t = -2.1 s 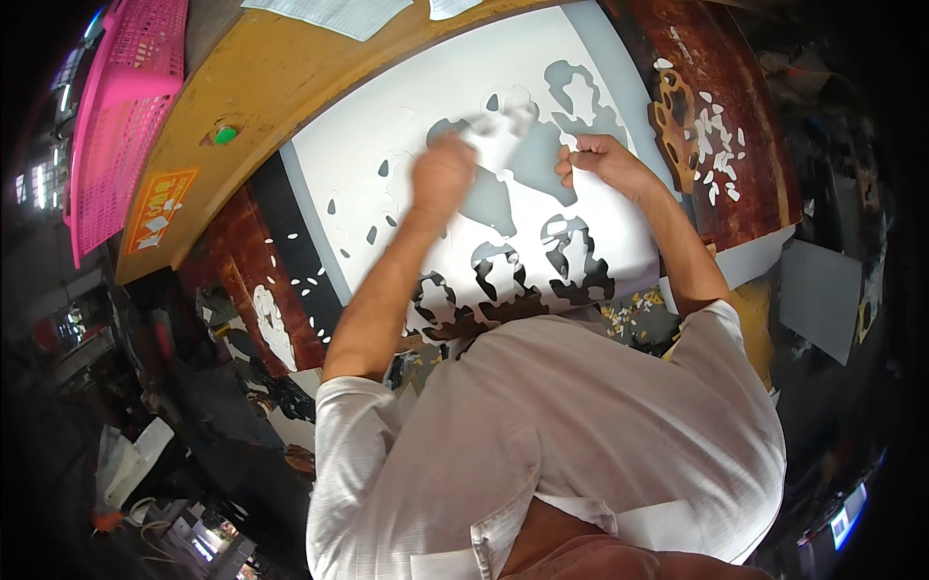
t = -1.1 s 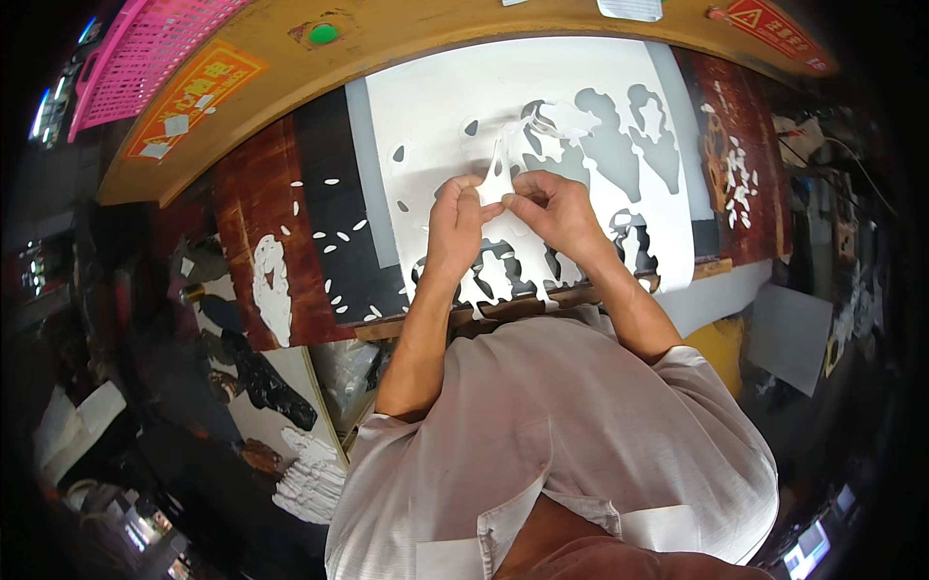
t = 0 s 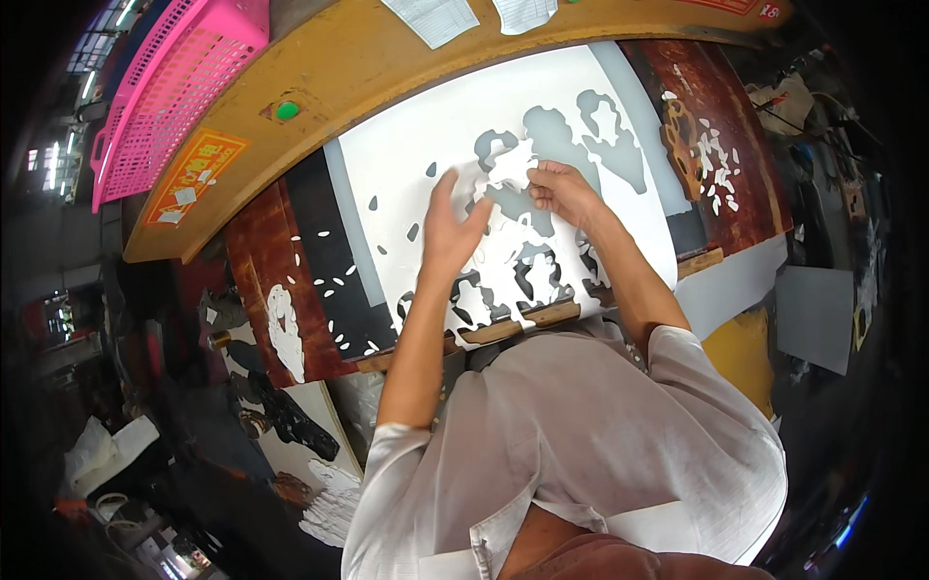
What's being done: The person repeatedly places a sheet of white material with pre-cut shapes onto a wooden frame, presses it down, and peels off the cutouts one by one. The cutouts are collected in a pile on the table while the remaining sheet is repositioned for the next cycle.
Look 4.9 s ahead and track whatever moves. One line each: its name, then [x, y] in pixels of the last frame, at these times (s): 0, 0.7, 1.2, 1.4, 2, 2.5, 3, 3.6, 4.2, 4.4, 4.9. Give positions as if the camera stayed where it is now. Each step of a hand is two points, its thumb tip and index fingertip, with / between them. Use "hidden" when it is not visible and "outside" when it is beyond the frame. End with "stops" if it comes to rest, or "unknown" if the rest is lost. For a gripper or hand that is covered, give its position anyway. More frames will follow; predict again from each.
white openwork cutout: [501, 174] [514, 173] [522, 187] [517, 197] [502, 230] [310, 300] [291, 323] [285, 329] stops
white openwork cutout: [428, 203] [428, 203] [428, 203] [428, 203] [428, 203] [428, 203] [428, 203] [428, 203] [428, 203] [450, 201] [385, 199]
left hand: [484, 205]/[449, 176] [516, 187]/[503, 167] [520, 211]/[500, 182] [448, 212]/[436, 198] [492, 266]/[478, 262] [308, 340]/[301, 329] [324, 350]/[290, 352] [306, 346]/[284, 347] [501, 263]/[482, 232] [517, 268]/[493, 235] [375, 198]/[386, 192]
right hand: [526, 173]/[531, 179] [571, 144]/[568, 130] [555, 129]/[554, 117] [568, 143]/[565, 131] [532, 220]/[520, 187] [339, 263]/[323, 265] [377, 277]/[368, 274] [520, 242]/[518, 233] [508, 228]/[521, 225] [509, 228]/[518, 231] [522, 224]/[533, 222]

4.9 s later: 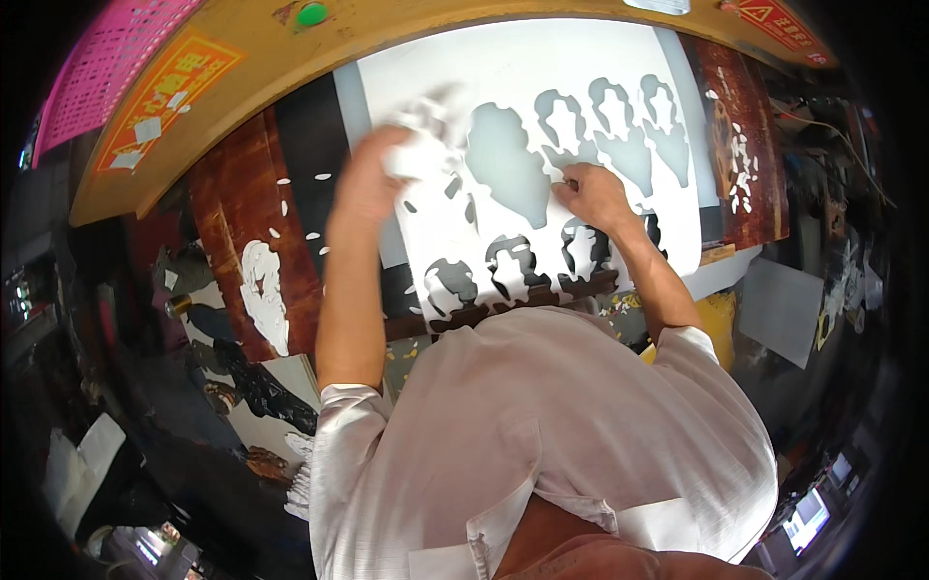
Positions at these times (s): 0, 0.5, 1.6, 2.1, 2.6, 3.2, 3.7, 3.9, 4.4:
white openwork cutout: [424, 142] [417, 181] [433, 199] [418, 255] [448, 235] [455, 262] [417, 223] [346, 262] [275, 321]
left hand: [413, 138]/[422, 133] [414, 188]/[415, 187] [455, 227]/[448, 231] [453, 279]/[446, 276] [479, 296]/[476, 267] [449, 249]/[460, 247] [395, 246]/[453, 243] [386, 251]/[433, 241] [313, 309]/[324, 291]
right hand: [562, 190]/[571, 189] [476, 191]/[470, 174] [482, 198]/[491, 209] [605, 117]/[604, 122] [458, 205]/[454, 206] [465, 218]/[451, 208] [433, 154]/[423, 164] [359, 192]/[350, 205] [241, 254]/[241, 264]

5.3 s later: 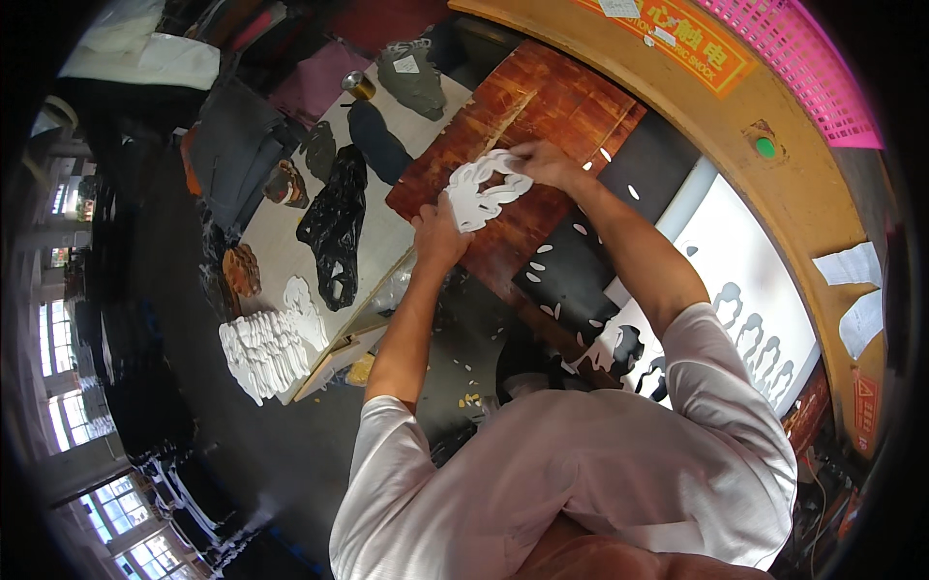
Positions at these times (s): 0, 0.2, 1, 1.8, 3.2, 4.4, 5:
white openwork cutout: [709, 290] [709, 290] [709, 290] [743, 299] [682, 286] [632, 282] [491, 182]
left hand: [469, 236]/[442, 194] [465, 237]/[439, 204] [633, 348]/[622, 345] [653, 332]/[648, 317] [658, 300]/[652, 287] [589, 302]/[589, 310] [507, 223]/[472, 172]
right hand: [516, 162]/[517, 150] [521, 155]/[522, 144] [661, 359]/[663, 354] [758, 296]/[754, 295] [682, 278]/[677, 275] [684, 256]/[679, 240] [573, 225]/[570, 210]

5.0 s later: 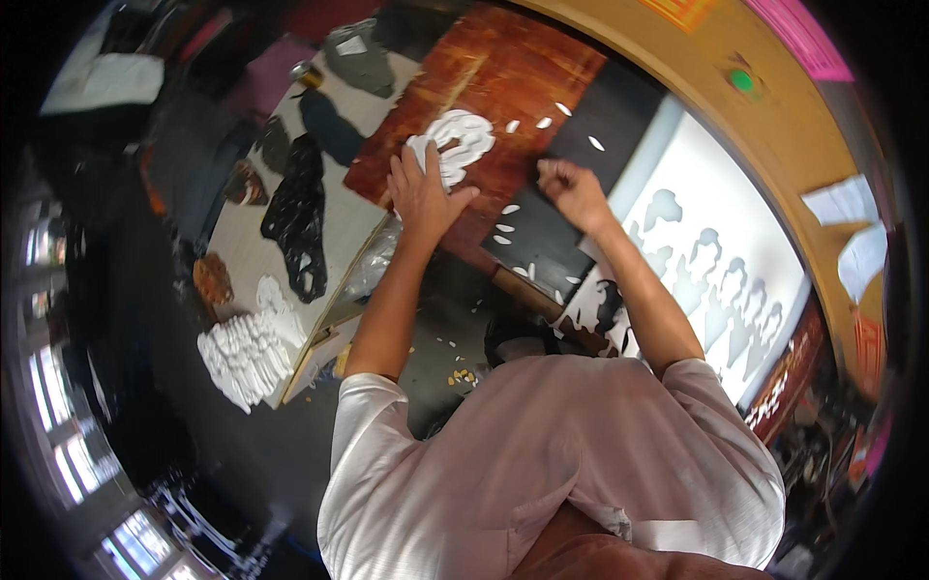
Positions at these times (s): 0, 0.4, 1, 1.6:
white sheet with cut holes: [690, 261] [690, 261] [678, 287] [677, 286]
white openwork cutout: [447, 148] [463, 161] stops
left hand: [469, 190]/[428, 142] [484, 148]/[457, 100] [547, 289]/[531, 302] [650, 255]/[650, 219]
right hand: [538, 183]/[532, 169] [659, 306]/[660, 292] [693, 426]/[691, 425] [751, 391]/[759, 390]

